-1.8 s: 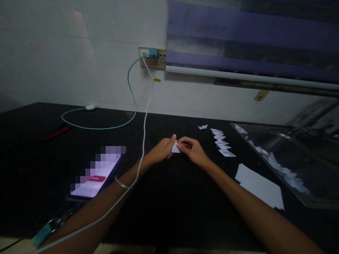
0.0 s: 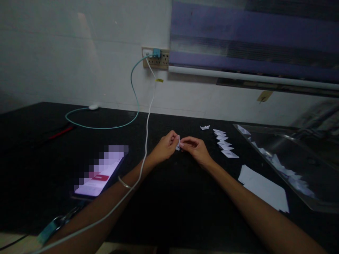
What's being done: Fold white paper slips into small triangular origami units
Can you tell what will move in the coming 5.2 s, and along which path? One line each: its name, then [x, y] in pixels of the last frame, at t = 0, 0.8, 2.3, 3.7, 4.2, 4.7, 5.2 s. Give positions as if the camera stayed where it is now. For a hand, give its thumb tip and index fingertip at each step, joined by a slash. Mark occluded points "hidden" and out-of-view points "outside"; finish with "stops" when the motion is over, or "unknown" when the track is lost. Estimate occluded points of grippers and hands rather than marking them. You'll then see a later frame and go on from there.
small folded white paper: [178, 144] [181, 145] [182, 151] [177, 136] [176, 139] [176, 138] [175, 136]
left hand: [181, 137]/[178, 142] [183, 145]/[181, 150] [186, 147]/[180, 155] [181, 141]/[178, 149] [183, 141]/[176, 150] [181, 141]/[177, 149] [180, 138]/[177, 146]
right hand: [180, 145]/[180, 143] [184, 140]/[186, 139] [185, 141]/[189, 132] [179, 148]/[179, 132] [180, 148]/[176, 135] [181, 148]/[177, 134] [177, 153]/[174, 137]

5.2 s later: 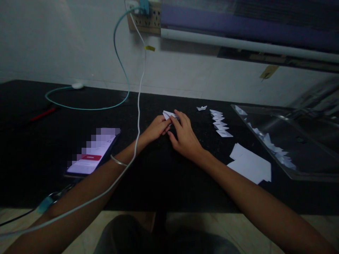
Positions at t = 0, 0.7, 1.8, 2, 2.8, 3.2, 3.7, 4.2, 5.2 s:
small folded white paper: [169, 115] [168, 115] [171, 119] [173, 121] [174, 119] [175, 117] [175, 115] [177, 116] [178, 116]
left hand: [175, 118]/[171, 126] [172, 123]/[171, 124] [174, 118]/[173, 128] [176, 121]/[176, 129] [172, 113]/[170, 123] [173, 112]/[174, 115] [174, 113]/[173, 115] [175, 114]/[173, 116] [174, 116]/[175, 112]
right hand: [171, 133]/[168, 116] [175, 130]/[168, 119] [179, 116]/[178, 124] [174, 120]/[176, 125] [178, 118]/[177, 124] [181, 115]/[178, 116] [181, 115]/[179, 116] [184, 114]/[183, 117] [184, 114]/[186, 115]

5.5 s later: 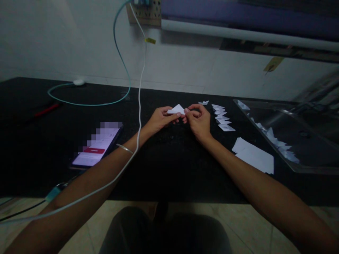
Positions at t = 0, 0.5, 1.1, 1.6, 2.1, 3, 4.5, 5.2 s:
small folded white paper: [177, 110] [178, 111] [179, 110] [176, 116] [174, 120] [174, 123] [176, 121] [173, 120]
left hand: [180, 114]/[179, 113] [179, 112]/[183, 118] [177, 107]/[180, 113] [177, 106]/[175, 114] [177, 110]/[172, 119] [178, 112]/[173, 121] [177, 115]/[179, 120] [180, 124]/[180, 125]
right hand: [184, 108]/[188, 109] [184, 109]/[187, 111] [183, 109]/[187, 109] [180, 113]/[179, 116] [178, 122]/[177, 121] [178, 128]/[177, 127] [183, 123]/[183, 119] [180, 125]/[181, 123]

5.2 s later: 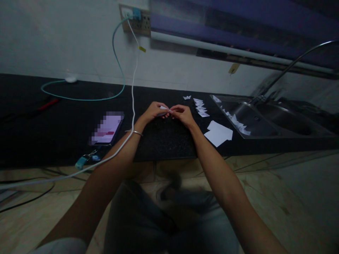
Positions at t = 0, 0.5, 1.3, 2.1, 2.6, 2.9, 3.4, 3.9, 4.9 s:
small folded white paper: [165, 109] [165, 115] [166, 114] [171, 100] [166, 103] [168, 105] [170, 110] [171, 111] [169, 113]
left hand: [170, 111]/[170, 112] [170, 112]/[171, 113] [170, 110]/[169, 109] [170, 103]/[171, 109] [167, 101]/[167, 106] [169, 102]/[169, 112] [171, 108]/[173, 114] [173, 110]/[172, 116] [169, 109]/[167, 114]
right hand: [170, 111]/[170, 111] [171, 111]/[171, 112] [170, 110]/[170, 110] [177, 104]/[176, 106] [168, 110]/[166, 110] [173, 105]/[172, 107] [172, 107]/[173, 109] [172, 109]/[173, 110] [170, 109]/[171, 110]

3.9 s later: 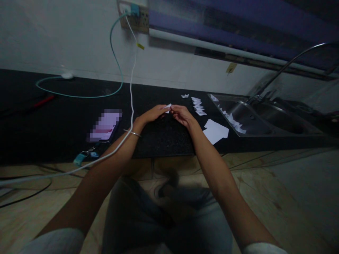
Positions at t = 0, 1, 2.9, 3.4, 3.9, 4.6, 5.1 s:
small folded white paper: [168, 109] [166, 111] [168, 113] [169, 113] [166, 103] [166, 104] [168, 101]
left hand: [171, 108]/[170, 114] [167, 107]/[165, 112] [168, 112]/[167, 114] [168, 113]/[169, 115] [164, 106]/[164, 108] [165, 104]/[166, 107] [163, 95]/[166, 108]

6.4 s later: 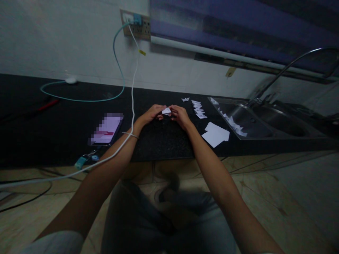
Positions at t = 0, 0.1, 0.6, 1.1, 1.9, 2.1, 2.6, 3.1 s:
left hand: [168, 107]/[165, 116] [169, 107]/[165, 116] [172, 111]/[166, 118] [170, 110]/[168, 112] [166, 108]/[167, 105] [167, 109]/[168, 105] [167, 107]/[166, 104] [167, 106]/[166, 107]

